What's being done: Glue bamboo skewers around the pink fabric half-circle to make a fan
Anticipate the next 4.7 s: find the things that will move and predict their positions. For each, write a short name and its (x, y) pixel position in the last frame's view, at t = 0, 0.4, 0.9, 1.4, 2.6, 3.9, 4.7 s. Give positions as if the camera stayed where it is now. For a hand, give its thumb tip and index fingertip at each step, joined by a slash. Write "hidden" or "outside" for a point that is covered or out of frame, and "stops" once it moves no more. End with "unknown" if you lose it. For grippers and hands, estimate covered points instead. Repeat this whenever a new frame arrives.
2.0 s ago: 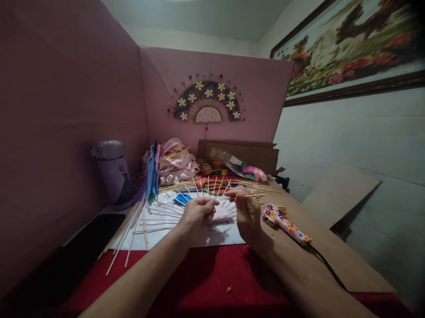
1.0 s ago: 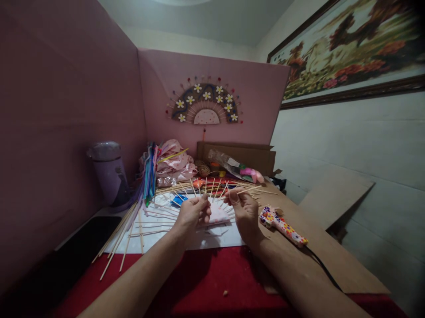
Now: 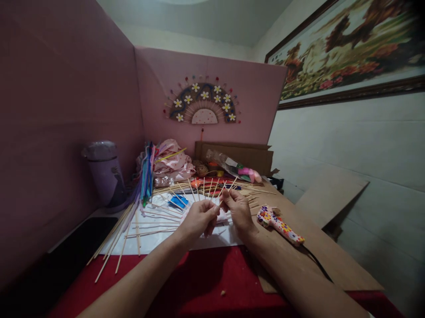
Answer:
left hand: (226, 204)/(217, 214) (226, 206)/(216, 215) (218, 199)/(213, 210) (220, 200)/(216, 212) (222, 208)/(223, 212) stops
right hand: (223, 189)/(222, 201) (226, 189)/(227, 198) (228, 186)/(226, 197) (225, 188)/(222, 198) (228, 189)/(228, 195) stops

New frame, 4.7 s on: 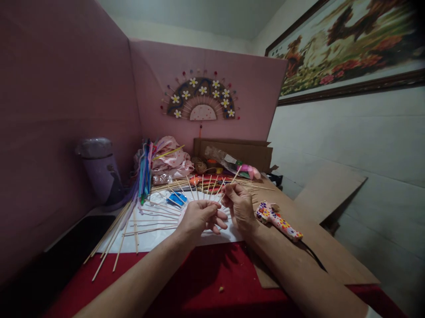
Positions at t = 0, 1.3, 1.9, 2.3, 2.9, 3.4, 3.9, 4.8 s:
single bamboo skewer: (230, 185) (232, 185) (227, 187) (233, 189) (227, 189) (230, 189) (231, 189) (239, 187)
left hand: (221, 205)/(221, 208) (219, 204)/(221, 209) (222, 207)/(221, 210) (222, 210)/(223, 215) (227, 207)/(224, 213) (220, 211)/(222, 213) (223, 206)/(221, 209) (220, 255)/(229, 265)
right hand: (227, 183)/(227, 190) (230, 182)/(233, 189) (222, 187)/(224, 198) (236, 179)/(238, 184) (221, 187)/(227, 199) (227, 182)/(230, 195) (226, 183)/(231, 196) (237, 178)/(240, 192)

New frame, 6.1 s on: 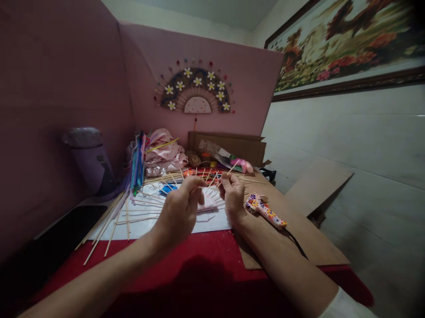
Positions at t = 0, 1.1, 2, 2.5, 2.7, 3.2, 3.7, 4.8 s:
pink fabric half-circle fan with skewer spokes: (203, 201) (196, 198) (198, 190) (202, 174) (205, 174) (208, 169) (188, 168) (199, 182)
single bamboo skewer: (225, 175) (217, 185) (227, 180) (237, 179) stops
left hand: (199, 188)/(206, 187) (194, 207)/(187, 187) (193, 192)/(193, 178) (195, 186)/(188, 164) (199, 190)/(191, 166) (209, 195)/(205, 196) (184, 175)/(182, 171) (196, 183)/(196, 184)
right hand: (222, 172)/(222, 183) (203, 187)/(206, 193) (222, 179)/(218, 185) (217, 177)/(217, 183) (215, 176)/(218, 181) (222, 173)/(224, 173) (213, 176)/(212, 182) (220, 172)/(215, 171)

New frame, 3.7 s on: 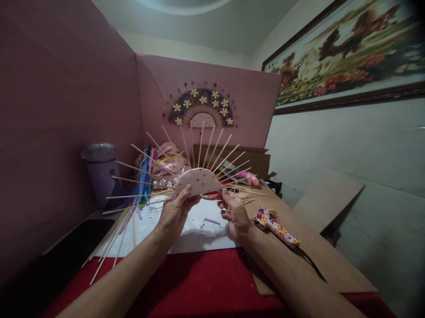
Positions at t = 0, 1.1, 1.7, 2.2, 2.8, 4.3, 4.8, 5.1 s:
pink fabric half-circle fan with skewer spokes: (198, 182) (207, 196) (206, 195) (209, 196) (197, 181) (201, 187) stops
single bamboo skewer: (244, 192) (246, 192) (242, 189) (229, 184) (247, 176) (216, 187) (213, 189) (219, 191)
left hand: (194, 188)/(192, 185) (205, 197)/(205, 198) (205, 200)/(204, 202) (209, 203)/(211, 199) (190, 190)/(190, 187) (198, 194)/(199, 190) (200, 198)/(200, 190) (200, 198)/(201, 190)
right hand: (222, 189)/(220, 195) (229, 186)/(224, 185) (233, 186)/(230, 182) (225, 188)/(219, 175) (249, 183)/(246, 171) (222, 199)/(213, 188) (220, 202)/(210, 191) (225, 201)/(215, 193)

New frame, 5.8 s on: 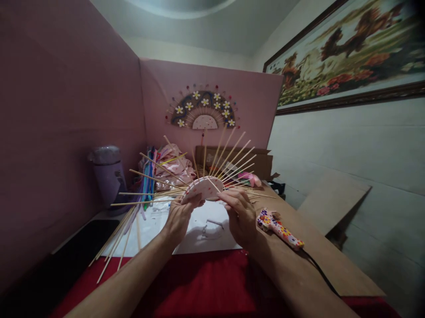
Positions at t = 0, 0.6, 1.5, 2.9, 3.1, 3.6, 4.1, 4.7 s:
pink fabric half-circle fan with skewer spokes: (205, 189) (198, 186) (196, 184) (197, 186) (199, 188) (202, 187) (208, 189) (209, 191)
single bamboo skewer: (220, 193) (220, 190) (196, 216) (197, 213) (201, 209) (205, 209) (221, 192) (229, 180)
left hand: (202, 197)/(201, 191) (196, 190)/(193, 189) (199, 194)/(196, 189) (198, 192)/(197, 191) (200, 194)/(200, 195) (204, 195)/(203, 195) stops
right hand: (227, 205)/(217, 196) (226, 204)/(216, 195) (205, 233)/(193, 230) (213, 229)/(198, 223) (217, 223)/(202, 217) (222, 224)/(208, 217) (231, 210)/(222, 199) (235, 202)/(228, 191)

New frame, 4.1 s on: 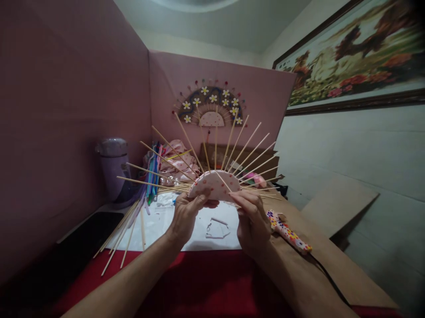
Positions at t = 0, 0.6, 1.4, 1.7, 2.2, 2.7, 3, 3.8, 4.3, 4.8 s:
single bamboo skewer: (230, 190) (239, 178) (246, 183) (234, 186) (236, 182) (227, 187) (236, 178) (244, 180) (237, 187) (233, 182)
left hand: (209, 192)/(213, 191) (212, 193)/(212, 192) (212, 194)/(211, 192) (209, 191)/(210, 189) (207, 189)/(209, 189) (209, 192)/(210, 190) (210, 192)/(211, 189) (199, 185)/(199, 192) (205, 188)/(206, 192) (203, 189)/(203, 192)
right hand: (240, 210)/(232, 197) (245, 202)/(239, 189) (250, 205)/(247, 190) (243, 201)/(235, 188) (244, 199)/(236, 187) (236, 202)/(226, 193) (242, 199)/(234, 187) (247, 196)/(240, 185) (239, 198)/(231, 186) (236, 200)/(227, 188)

